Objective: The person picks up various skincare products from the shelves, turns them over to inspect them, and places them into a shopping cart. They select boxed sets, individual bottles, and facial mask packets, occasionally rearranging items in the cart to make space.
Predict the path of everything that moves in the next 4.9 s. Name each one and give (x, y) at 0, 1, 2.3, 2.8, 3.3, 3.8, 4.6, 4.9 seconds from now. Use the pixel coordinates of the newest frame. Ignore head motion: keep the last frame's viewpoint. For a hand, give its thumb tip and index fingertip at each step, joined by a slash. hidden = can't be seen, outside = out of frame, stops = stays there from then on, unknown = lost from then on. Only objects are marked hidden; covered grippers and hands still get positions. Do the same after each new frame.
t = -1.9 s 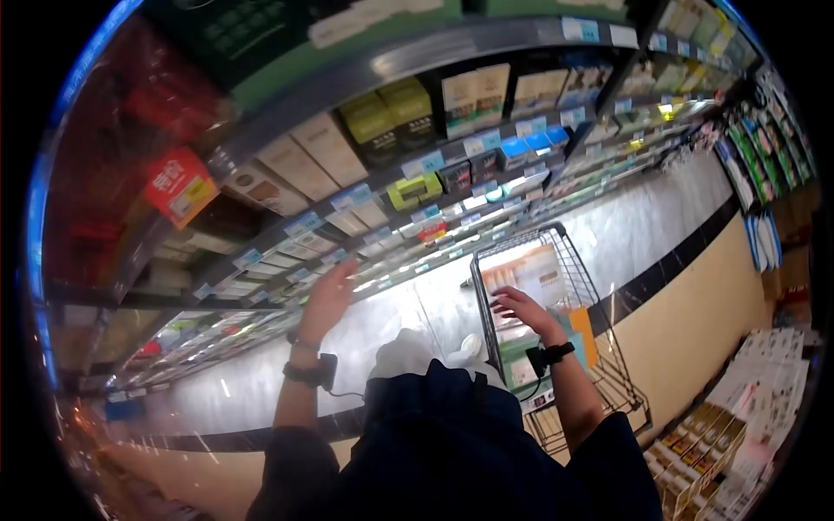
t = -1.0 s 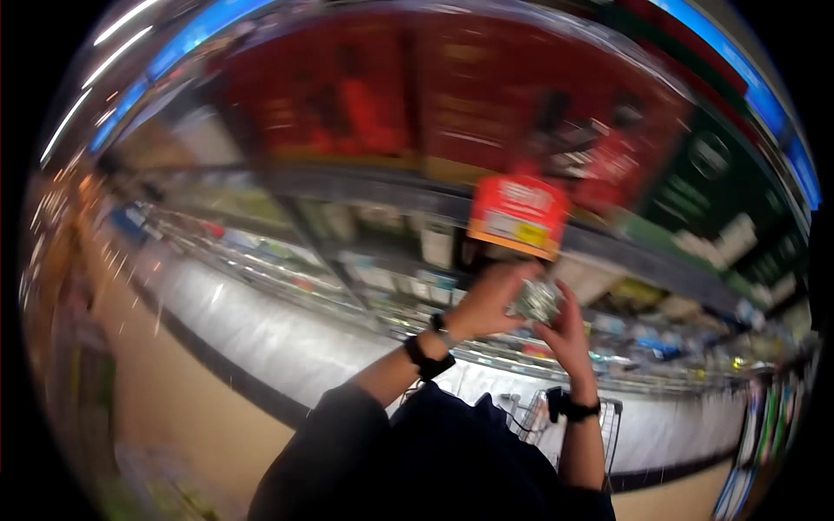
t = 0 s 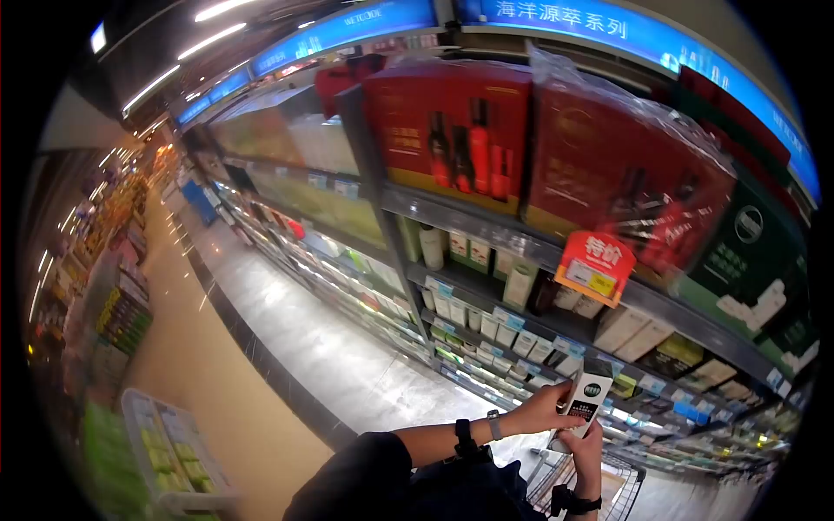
slim white skincare box with round logo: (586, 397) hidden outside outside hidden hidden hidden hidden
large green skincare gift box: (753, 274) (753, 274) (753, 274) (753, 274) (753, 274) (753, 274) (753, 274) (746, 258)
left hand: (577, 420)/(586, 387) outside (587, 510)/(592, 503) (566, 475)/(568, 469) (589, 417)/(594, 411) (607, 309)/(626, 290) (648, 324)/(669, 305) (655, 333)/(678, 318)
right hand: (560, 430)/(568, 412) (641, 419)/(645, 401) outside outside (590, 489)/(583, 487) (728, 351)/(737, 335) (766, 301)/(771, 288) (766, 291)/(766, 279)

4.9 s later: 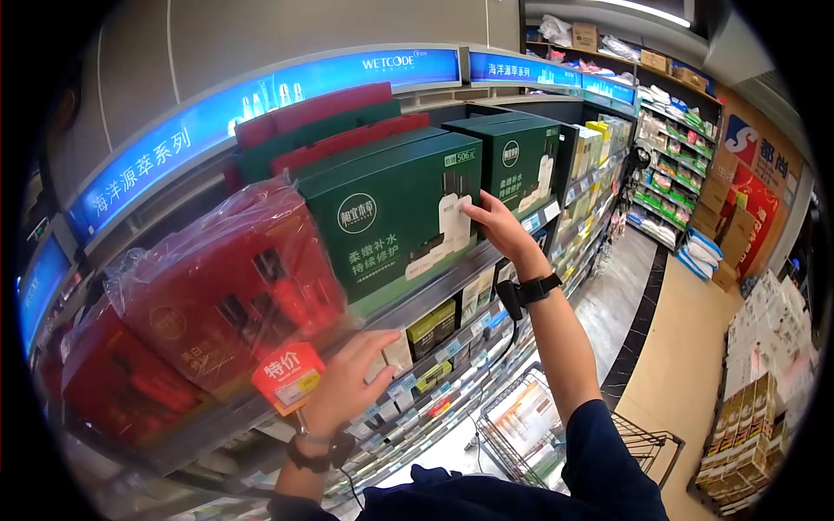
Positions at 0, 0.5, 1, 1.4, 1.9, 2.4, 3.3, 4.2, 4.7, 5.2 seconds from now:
large green skincare gift box: (397, 224) (451, 234) (481, 329) (528, 317) (555, 410) (542, 435) (545, 405) (545, 405) (554, 394) (554, 394)
left hand: (392, 366)/(396, 333) (364, 366)/(362, 329) (378, 344)/(364, 312) (434, 367)/(433, 353) (518, 395)/(520, 399) (513, 417)/(517, 424) (474, 437)/(465, 435) (485, 445)/(480, 442) (474, 448)/(471, 440) (428, 452)/(427, 460)
right hand: (464, 199)/(457, 188) (494, 217)/(487, 197) (595, 242)/(583, 218) (622, 308)/(620, 268) (593, 389)/(582, 397) (577, 434)/(568, 440) (556, 423)/(556, 426) (551, 432)/(549, 440) (570, 422)/(564, 425) (572, 399)/(569, 399)

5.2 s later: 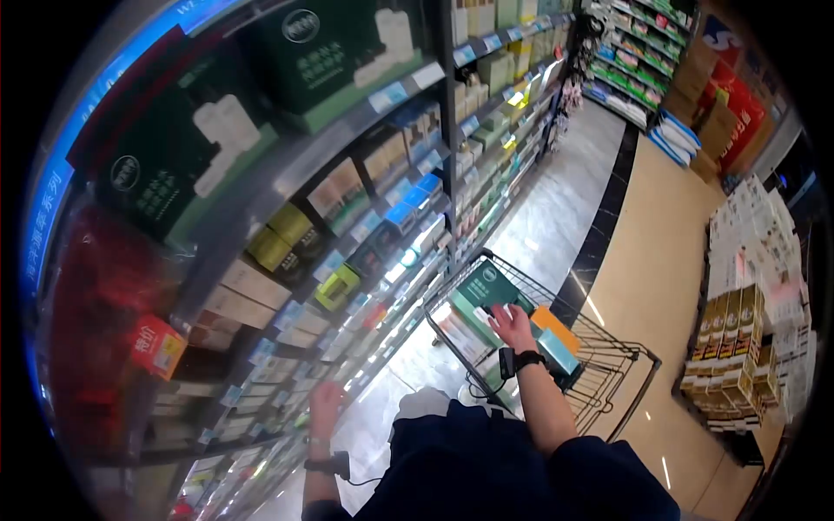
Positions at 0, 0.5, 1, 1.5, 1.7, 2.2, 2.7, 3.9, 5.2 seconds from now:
wire shopping cart: (537, 345) (537, 345) (529, 341) (541, 329) (547, 331) (554, 320) (554, 289) (555, 271) (555, 271)
tall cream-white skincare box: (255, 284) (255, 284) (255, 284) (255, 284) (255, 284) (255, 284) (255, 284) (255, 284) (268, 316)
tall cream-white skincare box: (238, 310) (238, 310) (238, 310) (238, 310) (238, 310) (238, 310) (238, 310) (238, 310) (250, 345)
left hand: (337, 381)/(339, 390) (328, 367)/(331, 366) (295, 362)/(296, 359) (234, 348)/(225, 334) (256, 339)/(247, 320) (289, 328)/(286, 310) (342, 303)/(339, 288) (246, 340)/(229, 331) (249, 335)/(239, 320)
right hand: (510, 302)/(508, 300) (501, 329)/(499, 331) (471, 345)/(472, 350) (479, 356)/(489, 342) (488, 357)/(497, 351) (505, 338)/(508, 342) (509, 313)/(505, 313) (392, 262)/(387, 263) (285, 315)/(248, 279)

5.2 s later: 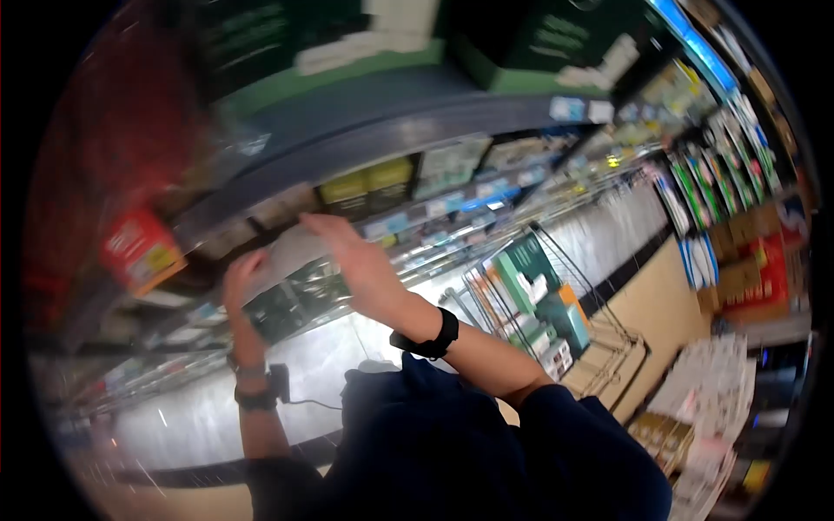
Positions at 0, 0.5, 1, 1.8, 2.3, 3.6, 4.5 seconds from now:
tall cream-white skincare box: (310, 267) (474, 270) (542, 289) (496, 280) (517, 285) stops
tall cream-white skincare box: (270, 293) (409, 257) (505, 277) (487, 286) (503, 282) (500, 306) (496, 309)
left hand: (271, 277)/(263, 251) (430, 280)/(413, 245) (517, 268)/(510, 270) (498, 277)/(490, 276) (514, 278)/(502, 270) (512, 314)/(506, 315) (586, 286)/(584, 281)
right hand: (332, 275)/(309, 214) (466, 293)/(487, 250) (547, 285)/(541, 280) (498, 288)/(497, 288) (522, 288)/(517, 282) (520, 320)/(516, 317) (513, 322)/(512, 319)

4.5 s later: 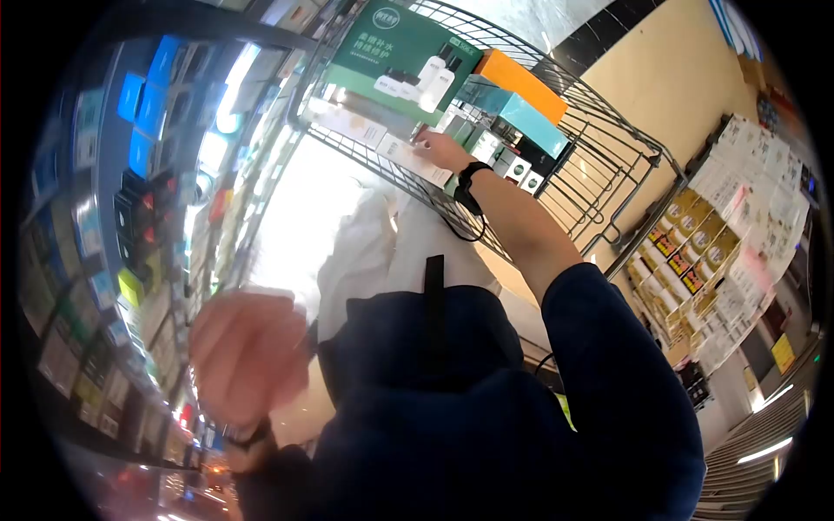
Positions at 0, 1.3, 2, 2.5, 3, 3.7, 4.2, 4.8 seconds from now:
black box with lime-green top: (83, 383) (83, 383) (92, 385) (114, 430) (214, 254) (474, 133) (438, 54) (472, 60)
black box with lime-green top: (94, 395) (94, 395) (110, 374) (120, 399) (192, 253) (385, 83) (390, 37) (443, 51)
left hand: (292, 340)/(287, 316) (111, 402)/(102, 405) (113, 375)/(94, 381) (132, 410)/(110, 389) (198, 254)/(195, 216) (408, 80)/(392, 70) (383, 53)/(371, 17) (433, 83)/(429, 40)
right hand: (415, 150)/(417, 140) (123, 385)/(91, 366) (103, 378)/(79, 364) (128, 425)/(100, 406) (203, 246)/(227, 209) (471, 132)/(476, 126) (433, 62)/(467, 56) (468, 96)/(479, 99)

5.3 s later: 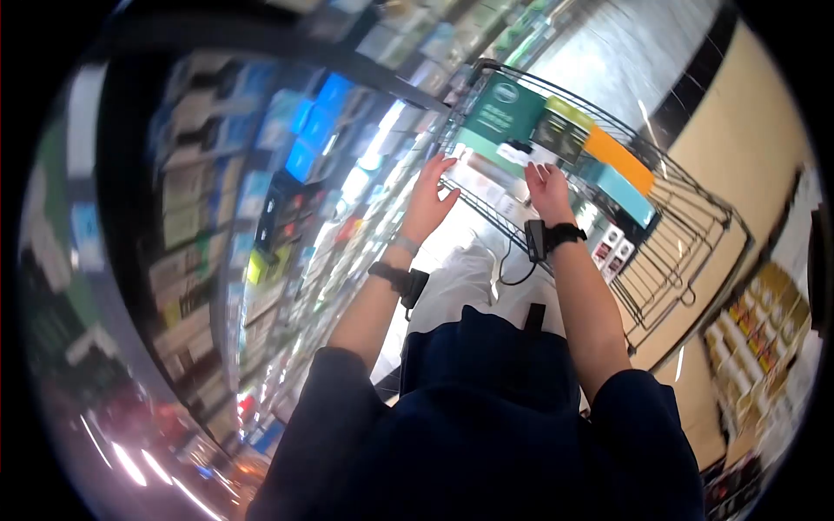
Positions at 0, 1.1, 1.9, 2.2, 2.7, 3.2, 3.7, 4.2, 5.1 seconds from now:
wire shopping cart: (586, 195) (586, 195) (586, 195) (586, 195) (586, 195) (586, 195) (586, 195) (586, 195) (586, 222)
pair of silver boxes with green bases: (186, 326) (178, 281) (266, 241) (398, 150) (514, 128) (513, 121) (518, 110) stops
left hand: (459, 188)/(455, 156) (203, 291)/(179, 283) (257, 270)/(226, 258) (372, 187)/(353, 160) (493, 143)/(489, 119) (497, 144)/(489, 114) (488, 158)/(487, 124) (416, 228)/(433, 206) (320, 284)/(319, 266)
right hand: (547, 159)/(539, 160) (202, 274)/(184, 236) (280, 261)/(281, 225) (417, 192)/(439, 161) (509, 156)/(519, 143) (517, 149)/(513, 146) (522, 149)/(518, 147) (545, 186)/(552, 178) (506, 248)/(509, 235)

